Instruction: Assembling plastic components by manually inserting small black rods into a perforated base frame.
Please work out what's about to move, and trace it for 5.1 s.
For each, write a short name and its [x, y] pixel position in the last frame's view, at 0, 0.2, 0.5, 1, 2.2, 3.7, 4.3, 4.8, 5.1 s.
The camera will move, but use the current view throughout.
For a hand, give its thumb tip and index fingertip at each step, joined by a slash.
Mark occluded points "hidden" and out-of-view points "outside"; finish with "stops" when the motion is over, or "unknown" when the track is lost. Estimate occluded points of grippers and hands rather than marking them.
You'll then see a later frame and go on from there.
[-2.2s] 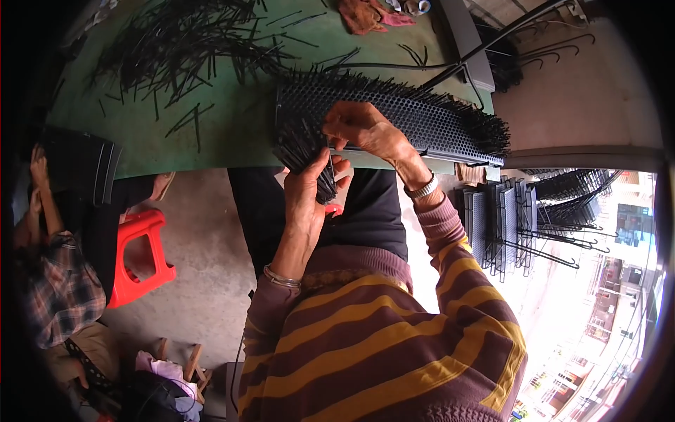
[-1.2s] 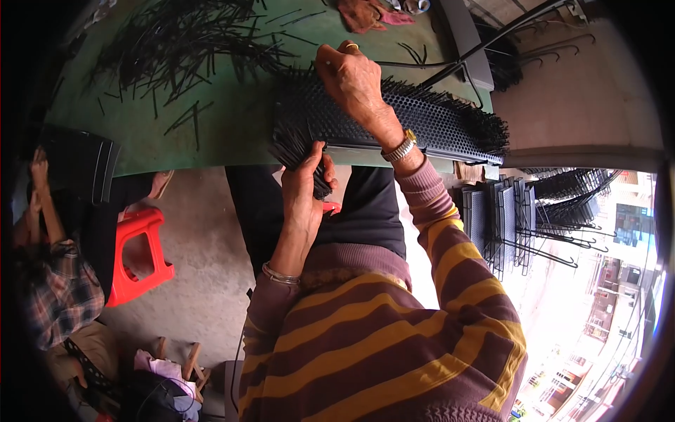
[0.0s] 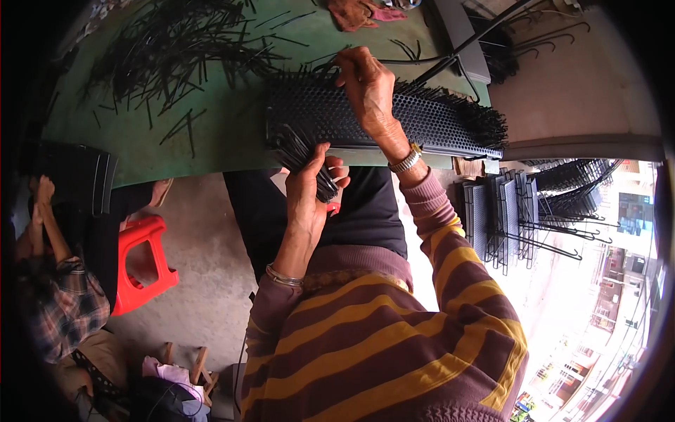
right hand: [344, 63]/[342, 58] [331, 72]/[329, 65] [321, 75]/[321, 70] [335, 118]/[329, 114] [332, 73]/[332, 66] [341, 71]/[337, 65] [331, 70]/[328, 63] [333, 67]/[332, 60] [329, 72]/[326, 64]

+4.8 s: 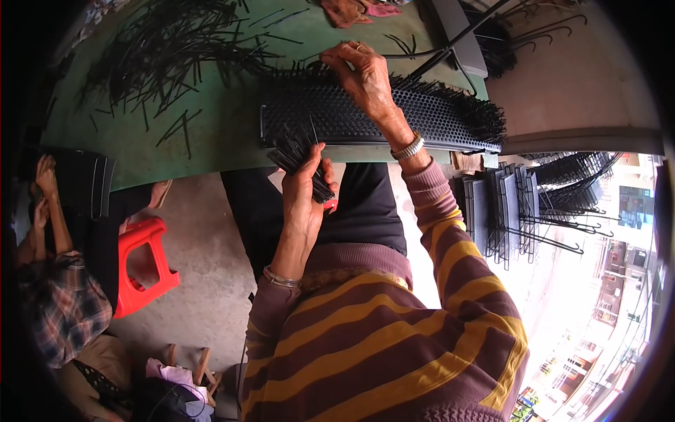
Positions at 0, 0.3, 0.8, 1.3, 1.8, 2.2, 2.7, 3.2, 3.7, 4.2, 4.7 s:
bundle of small black rods: [303, 161] [303, 162] [306, 161] [305, 163] [317, 166] [324, 157] [327, 156] [328, 155] [332, 160] [337, 166] [338, 163]
left hand: [315, 146]/[322, 145] [316, 146]/[324, 144] [317, 144]/[325, 142] [318, 147]/[326, 144] [334, 148]/[338, 148] [341, 143]/[345, 143] [344, 142]/[347, 148] [343, 143]/[350, 145] [353, 146]/[352, 152] [354, 153]/[357, 158] [362, 153]/[364, 159]
right hand: [327, 63]/[326, 56] [323, 69]/[320, 60] [322, 70]/[318, 58] [325, 74]/[326, 59] [363, 118]/[363, 116] [383, 71]/[385, 71] [359, 77]/[359, 75] [366, 91]/[366, 87] [392, 80]/[395, 74] [364, 78]/[362, 73] [375, 126]/[370, 115]

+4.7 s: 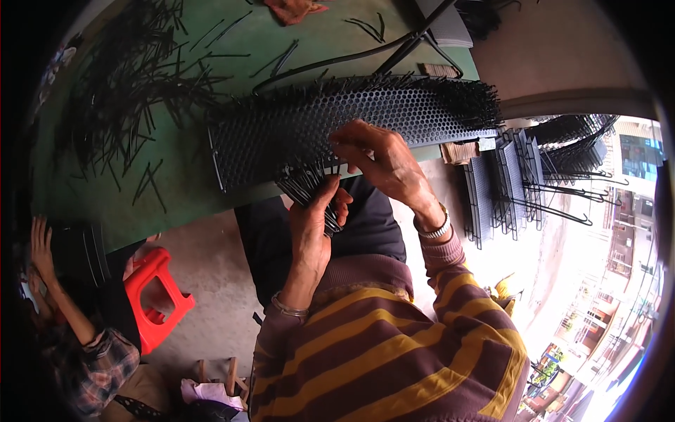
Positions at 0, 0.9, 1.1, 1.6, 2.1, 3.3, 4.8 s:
left hand: [334, 178]/[339, 180] [327, 171]/[339, 173] [329, 171]/[341, 174] [333, 171]/[340, 174] [333, 170]/[341, 172] [339, 169]/[347, 176] [325, 159]/[337, 157]
right hand: [342, 148]/[335, 134] [343, 84]/[337, 74] [339, 85]/[333, 77] [338, 85]/[332, 75] [348, 80]/[340, 71] [343, 79]/[332, 67] [379, 81]/[377, 76]

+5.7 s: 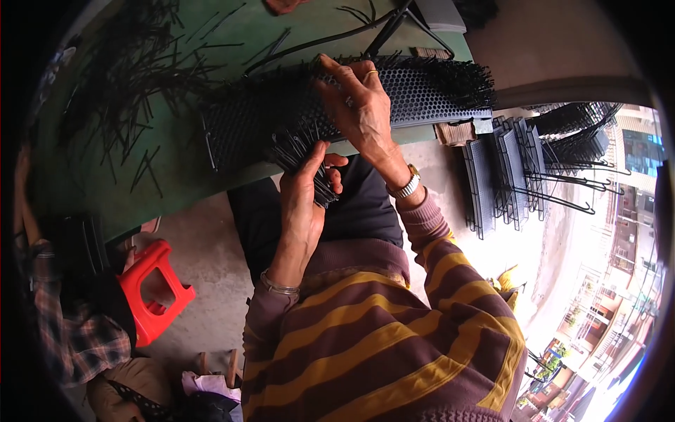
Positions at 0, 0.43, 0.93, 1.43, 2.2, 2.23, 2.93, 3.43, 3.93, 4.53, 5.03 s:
bundle of small black rods: [304, 161] [305, 161] [309, 160] [309, 160] [315, 155] [316, 156] [319, 156] [316, 152] [320, 152] [320, 150] [327, 152]
left hand: [318, 142]/[328, 146] [319, 139]/[326, 137] [323, 142]/[331, 144] [324, 142]/[328, 143] [332, 134]/[335, 132] [334, 135]/[337, 133] [340, 137]/[342, 147] [333, 133]/[339, 131] [335, 133]/[341, 134] [339, 133]/[342, 135] [343, 136]/[347, 137]
right hand: [325, 86]/[323, 71] [364, 73]/[364, 70] [357, 57]/[357, 56] [330, 67]/[330, 64] [368, 63]/[370, 61] [365, 59]/[367, 57] [335, 71]/[340, 67] [369, 73]/[371, 69] [344, 64]/[346, 61] [359, 98]/[359, 100] [370, 53]/[371, 50]

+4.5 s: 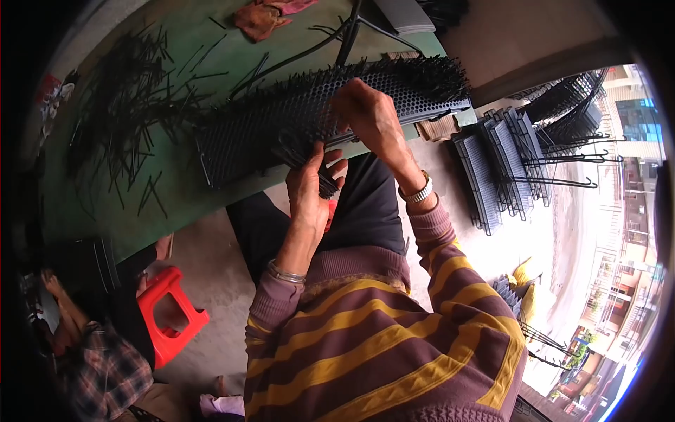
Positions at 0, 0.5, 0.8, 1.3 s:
right hand: [335, 106]/[336, 108] [339, 63]/[340, 60] [325, 81]/[331, 79] [348, 92]/[348, 92]

